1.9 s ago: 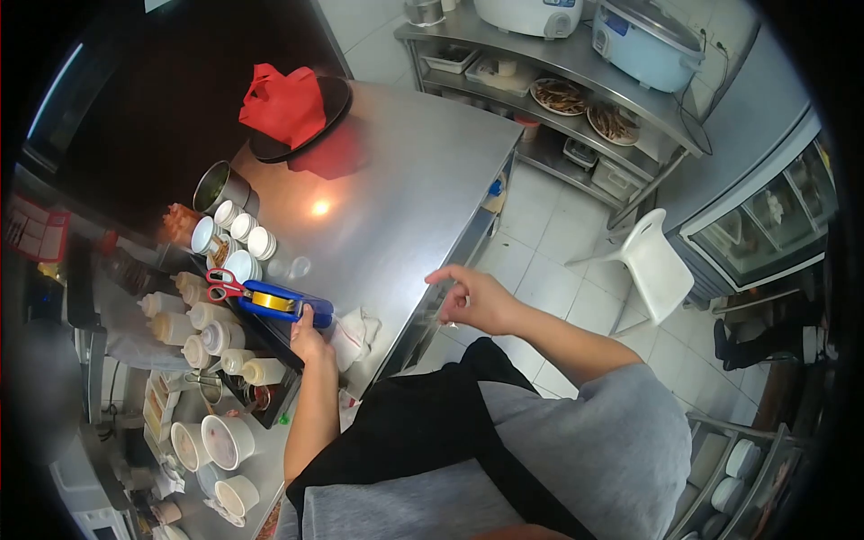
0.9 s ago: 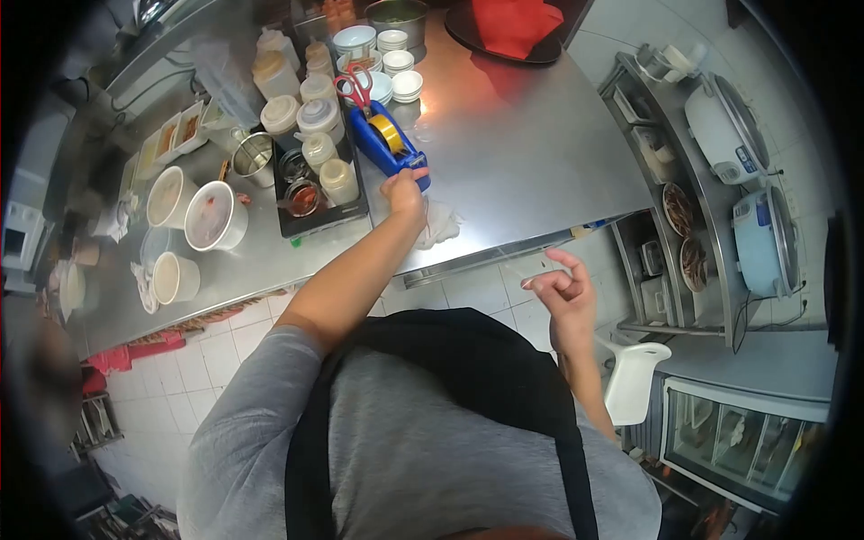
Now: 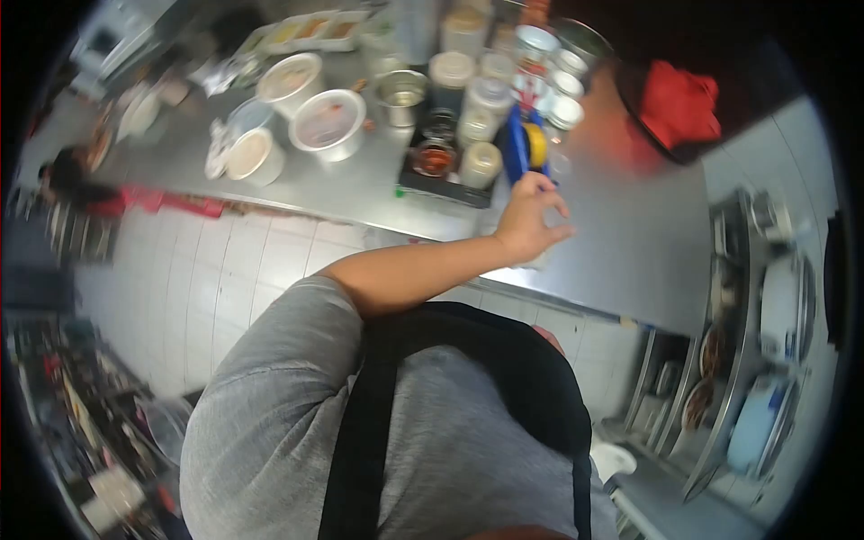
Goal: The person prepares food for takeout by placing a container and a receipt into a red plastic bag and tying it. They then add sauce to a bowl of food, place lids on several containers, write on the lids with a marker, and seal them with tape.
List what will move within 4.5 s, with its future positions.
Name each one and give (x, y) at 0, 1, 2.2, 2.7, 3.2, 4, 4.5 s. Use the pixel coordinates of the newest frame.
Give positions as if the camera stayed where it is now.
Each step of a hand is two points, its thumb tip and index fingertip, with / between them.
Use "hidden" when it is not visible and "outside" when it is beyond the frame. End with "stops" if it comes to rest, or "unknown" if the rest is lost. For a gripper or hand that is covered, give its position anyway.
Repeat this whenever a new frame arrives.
left hand: (561, 218)/(553, 209) (220, 183)/(207, 177) (216, 172)/(219, 171) (216, 139)/(239, 134) (244, 137)/(226, 103) (226, 146)/(214, 117) (214, 148)/(208, 122)
right hand: (529, 338)/(533, 328) (255, 124)/(251, 120) (261, 132)/(283, 135) (253, 138)/(282, 125) outside outside outside

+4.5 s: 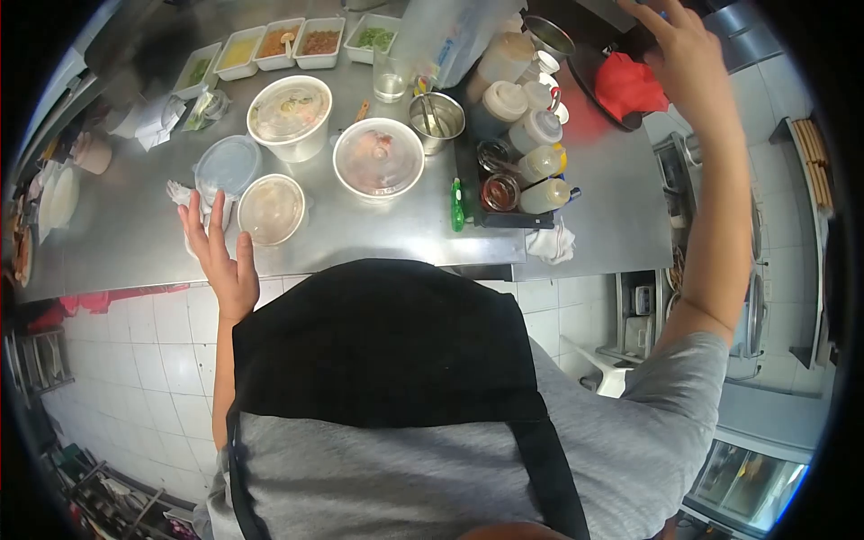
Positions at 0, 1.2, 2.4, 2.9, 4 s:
black marker: hidden (349, 95) (293, 182) (294, 180) (330, 177)
black marker cap: hidden (299, 263) hidden (292, 264) (286, 252)
left hand: (246, 230)/(224, 193) (304, 273)/(296, 261) unknown
right hand: (651, 59)/(637, 17) (334, 38)/(256, 122) (254, 197)/(270, 199) (256, 190)/(272, 193) (284, 165)/(301, 178)

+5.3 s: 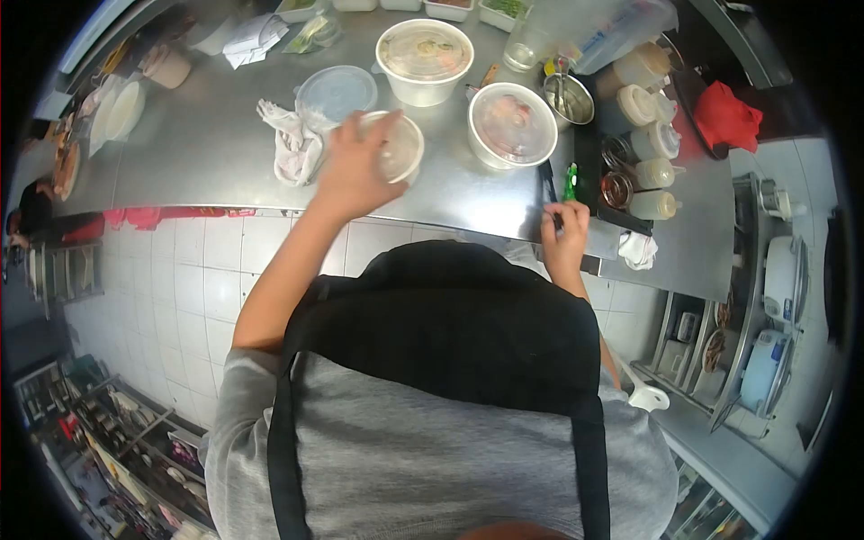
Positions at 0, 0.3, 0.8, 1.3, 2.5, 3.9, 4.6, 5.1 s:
small white lidded paper container: (393, 147) (232, 107) (228, 130) stops
large white lidded bowl of noodles and greens: (424, 57) (424, 57) (424, 57) (424, 57) (424, 57) (424, 57) (424, 56) (432, 165)
large white lidded bowl of pink meat: (512, 126) (512, 126) (512, 126) (512, 126) (512, 126) (512, 126) (568, 59) (438, 70)
black marker: (549, 193) (544, 163) stops
left hand: (393, 182)/(391, 110) (246, 129)/(217, 85) (411, 97)/(377, 39) (677, 233)/(665, 233) (472, 179)/(427, 167) (381, 165)/(357, 146) (388, 51)/(381, 46) (411, 162)/(383, 128)
right hand: (546, 217)/(550, 208) (560, 236)/(563, 223) (679, 201)/(682, 195) (711, 313)/(721, 298) (600, 123)/(585, 86) (486, 147)/(497, 133) (627, 85)/(601, 56) (474, 63)/(468, 56)

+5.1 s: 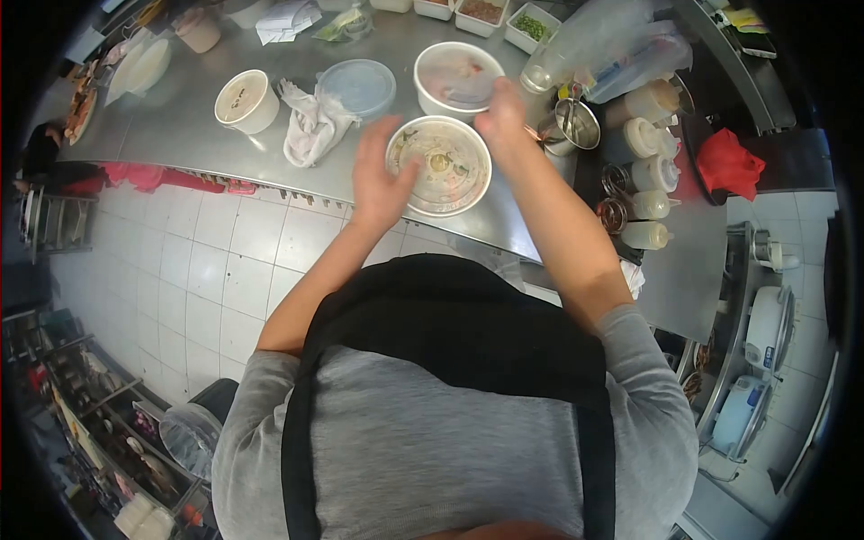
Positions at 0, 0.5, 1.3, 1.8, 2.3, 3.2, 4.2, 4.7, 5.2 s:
large white lidded bowl of noodles and greens: (439, 165) (470, 160) stops
black marker: (543, 179) (543, 179) (543, 179) (543, 179) (543, 179) (543, 179) (583, 158) (568, 143) (538, 120)
left hand: (419, 158)/(398, 121) (470, 145)/(467, 126) (664, 260)/(656, 265) (660, 250)/(646, 245) (687, 268)/(690, 244) (393, 166)/(387, 139) (553, 194)/(561, 143) (528, 196)/(515, 170) (447, 234)/(453, 201)
right hand: (493, 77)/(488, 70) (727, 181)/(723, 164) (699, 304)/(709, 289) (633, 356)/(642, 345) (636, 342)/(643, 318) (492, 163)/(503, 153) (618, 159)/(629, 122) (609, 101)/(567, 134) (546, 83)/(525, 114)

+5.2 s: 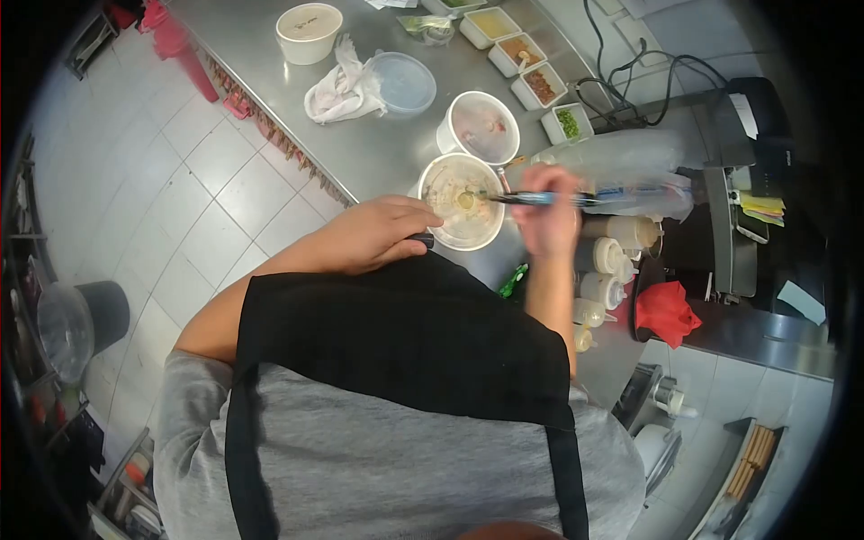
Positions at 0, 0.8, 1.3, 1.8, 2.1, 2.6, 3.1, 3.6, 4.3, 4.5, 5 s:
black marker: (537, 198) (500, 205) (509, 203) (513, 205) (516, 204) (530, 205) (540, 113) (512, 121) (522, 124) stops
left hand: (421, 249)/(440, 224) (424, 256)/(436, 225) (427, 255)/(436, 224) (427, 254)/(435, 225) (421, 253)/(439, 225) (421, 233)/(438, 211) (452, 150)/(481, 140) stops
right hand: (573, 173)/(540, 187) (487, 180)/(485, 194) (508, 180)/(505, 193) (515, 180)/(511, 194) (520, 181)/(514, 194) (540, 182)/(532, 193) (520, 100)/(527, 97) (500, 112)/(506, 114) (513, 114)/(518, 115) (515, 113)/(519, 116) (520, 114)/(524, 119)

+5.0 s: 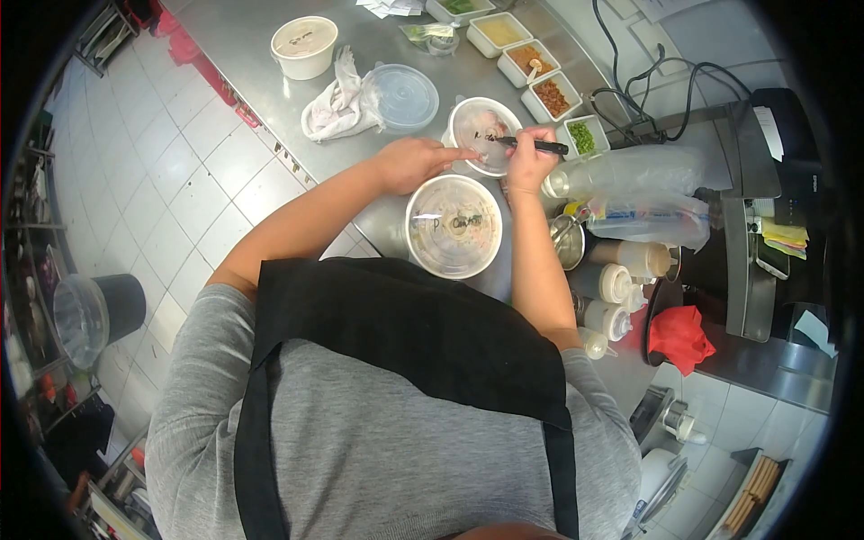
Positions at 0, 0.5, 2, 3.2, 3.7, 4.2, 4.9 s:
small white lidded paper container: (305, 45) (305, 45) (308, 44) (422, 121) (429, 120) (429, 120) hidden
black marker: (531, 144) (532, 143) (501, 276) hidden hidden hidden hidden
left hand: (447, 170)/(477, 158) (454, 152)/(462, 123) (281, 27)/(270, 27) (401, 78)/(382, 91) (458, 242)/(467, 213) (371, 385)/(377, 383) (168, 466)/(143, 447)
right hand: (523, 130)/(527, 136) (530, 132)/(533, 134) (495, 264)/(488, 255) unknown

